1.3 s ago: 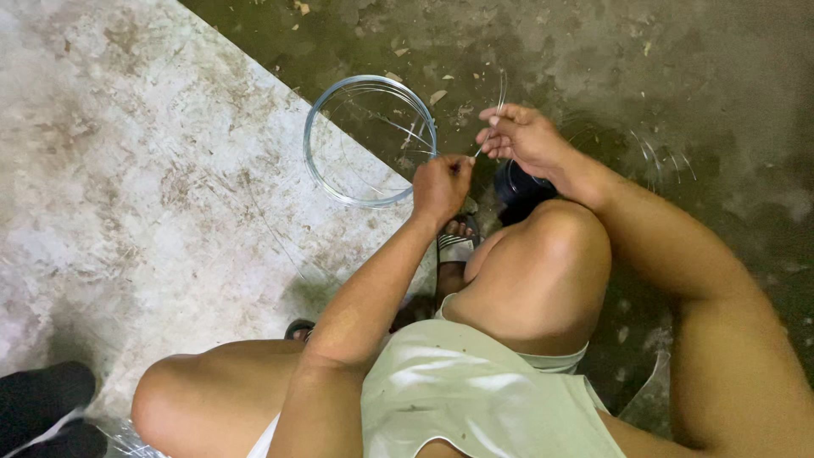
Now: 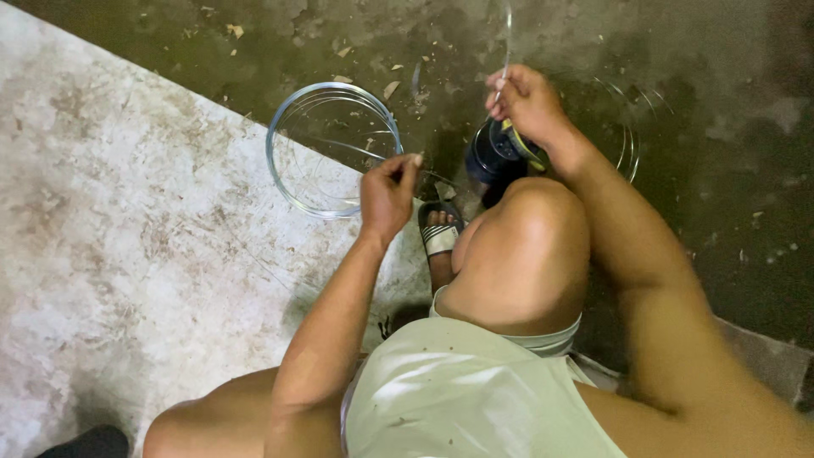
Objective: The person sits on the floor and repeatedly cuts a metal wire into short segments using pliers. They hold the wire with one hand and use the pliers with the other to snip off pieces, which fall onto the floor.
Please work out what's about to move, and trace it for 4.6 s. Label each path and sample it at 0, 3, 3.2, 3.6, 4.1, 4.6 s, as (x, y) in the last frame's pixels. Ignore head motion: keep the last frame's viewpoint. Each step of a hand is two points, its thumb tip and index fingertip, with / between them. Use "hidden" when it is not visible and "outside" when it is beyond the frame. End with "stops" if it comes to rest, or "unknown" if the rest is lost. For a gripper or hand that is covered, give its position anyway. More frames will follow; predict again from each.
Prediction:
bunch of thin metal wire strands: (505, 70) hidden hidden outside (356, 28) (332, 54)
right hand: (502, 85)/(493, 86) (401, 33)/(391, 20) (371, 33)/outside outside outside (369, 13)/(353, 9)

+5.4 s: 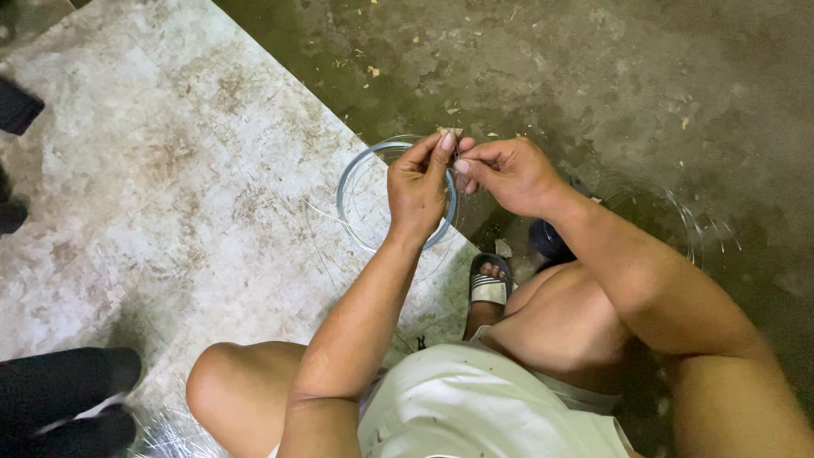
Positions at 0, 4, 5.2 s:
bunch of thin metal wire strands: (457, 153) (377, 36) (453, 74)
left hand: (447, 142)/(458, 134) (361, 0)/(382, 6) (419, 89)/(445, 98)

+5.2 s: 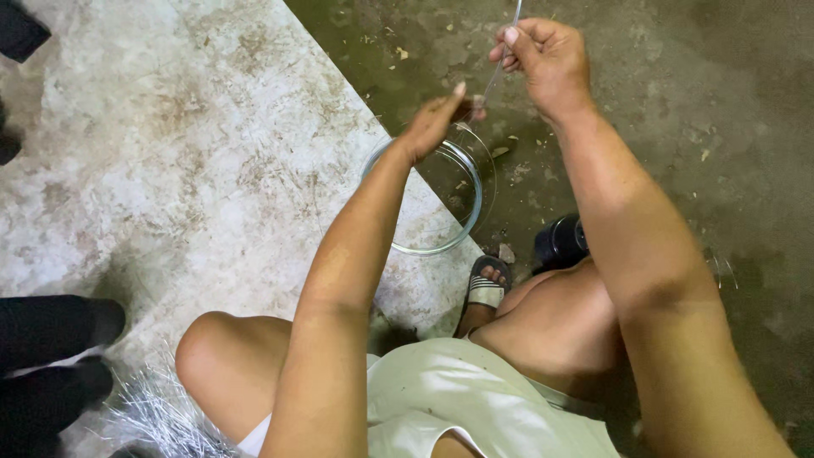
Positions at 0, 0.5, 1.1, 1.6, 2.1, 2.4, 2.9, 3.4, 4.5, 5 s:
pliers with yellow and pink handles: hidden hidden hidden hidden hidden hidden hidden hidden (601, 226) (554, 235)
bunch of thin metal wire strands: (496, 74) (513, 80) (519, 78) (503, 80) (502, 97) (501, 98) (502, 105) (528, 131) (563, 174) (554, 180)
left hand: (459, 84)/(480, 97) (482, 124)/(493, 129) (496, 118)/(502, 128) (486, 106)/(495, 114) (466, 135)/(473, 134) (471, 136)/(474, 135) (472, 138)/(474, 139) (500, 154)/(501, 154) (521, 196)/(522, 197) (523, 195)/(521, 197)
right hand: (509, 31)/(500, 38) (536, 24)/(527, 32) (532, 37)/(524, 43) (494, 93)/(490, 101) (515, 72)/(514, 83) (516, 73)/(515, 84) (517, 81)/(512, 90) (548, 108)/(543, 114) (596, 264)/(631, 240) (557, 247)/(557, 259)

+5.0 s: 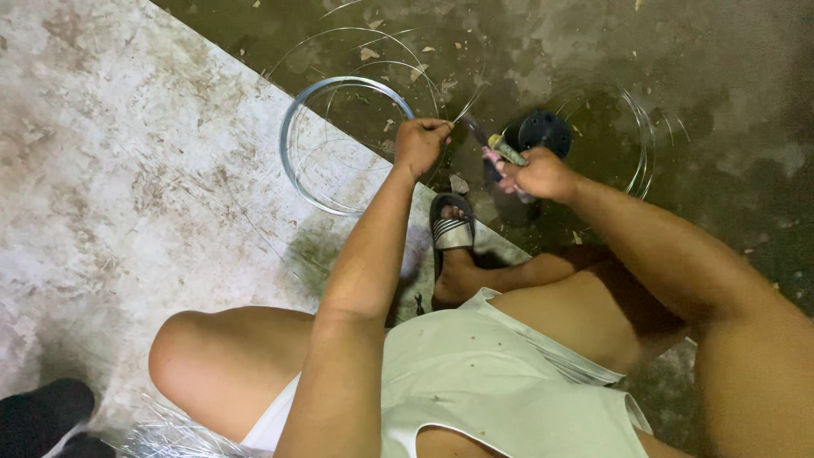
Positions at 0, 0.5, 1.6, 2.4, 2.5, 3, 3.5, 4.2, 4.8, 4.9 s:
pliers with yellow and pink handles: (497, 153) (479, 153) (473, 144) (521, 148) (544, 132) (539, 120) (558, 135) stops
thin metal wire strands of the coil: hidden hidden hidden (437, 99) (438, 100) (435, 102) (447, 121) (447, 147) (449, 119) (449, 115)
left hand: (449, 125)/(448, 128) (446, 120)/(445, 124) (450, 130)/(450, 132) (445, 141)/(444, 142) (445, 142)/(443, 143) (444, 144)/(443, 141) (447, 171)/(446, 168) (437, 198)/(436, 195) (438, 222)/(437, 221) (439, 223)/(437, 222)
right hand: (501, 166)/(506, 178) (483, 177)/(491, 186) (479, 167)/(481, 165) (525, 173)/(523, 173) (538, 158)/(543, 151) (527, 146)/(550, 129) (461, 141)/(453, 141) (488, 126)/(484, 122) (465, 140)/(461, 142) (458, 147)/(456, 149)

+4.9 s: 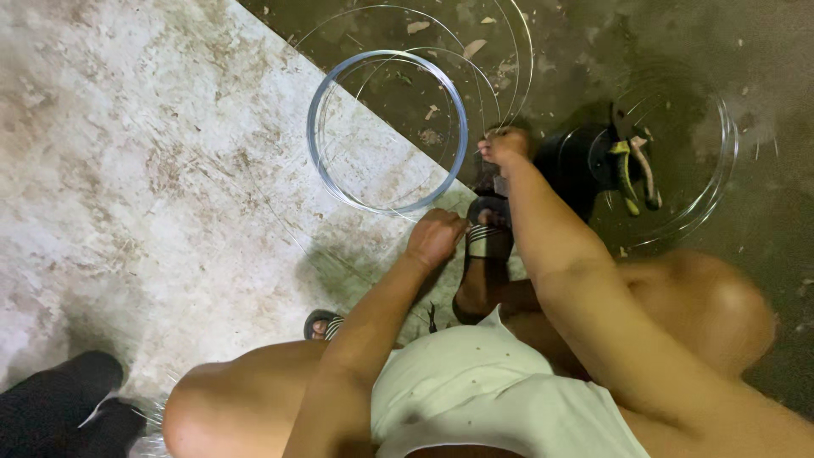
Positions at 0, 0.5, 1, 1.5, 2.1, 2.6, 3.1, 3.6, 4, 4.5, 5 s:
bunch of thin metal wire strands: (524, 79) (498, 78) outside outside outside (777, 103) (791, 155) (728, 151) (709, 150) (708, 150) hidden
thin metal wire strands of the coil: (487, 108) (481, 104) (494, 133) (474, 188) (448, 153) (439, 52) (446, 75) (392, 103) (413, 106) (412, 95) (412, 108)
left hand: (463, 230)/(461, 228) (459, 233)/(460, 230) (444, 222)/(451, 209) (439, 210)/(439, 177) (440, 172)/(447, 155) (434, 47)/(424, 66) (434, 54)/(444, 77) (385, 93)/(397, 106) (397, 94)/(411, 107) (398, 90)/(406, 122) (398, 90)/(408, 119)
right hand: (488, 134)/(485, 135) (488, 139)/(495, 134) outside outside outside outside/(803, 240) outside unknown

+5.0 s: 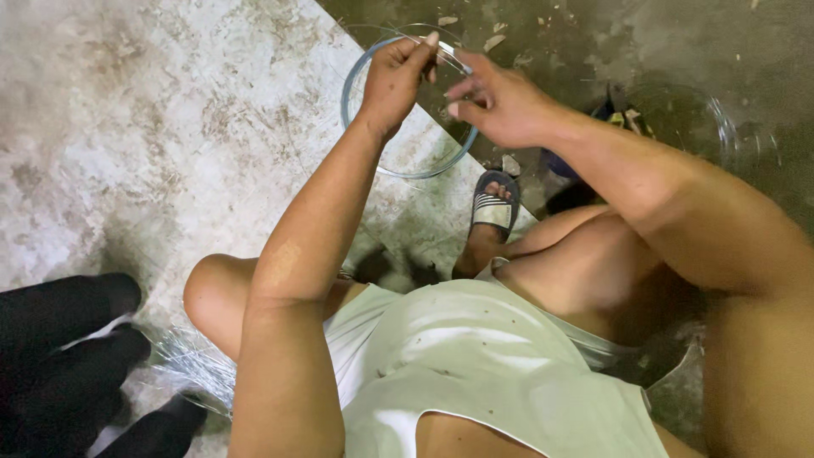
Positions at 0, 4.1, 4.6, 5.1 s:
thin metal wire strands of the coil: (443, 53) (463, 70) outside (550, 55)
left hand: (432, 36)/(438, 68) (323, 4)/(333, 83) (414, 29)/outside (496, 216)/(500, 193)
right hand: (459, 106)/(462, 55) outside outside outside

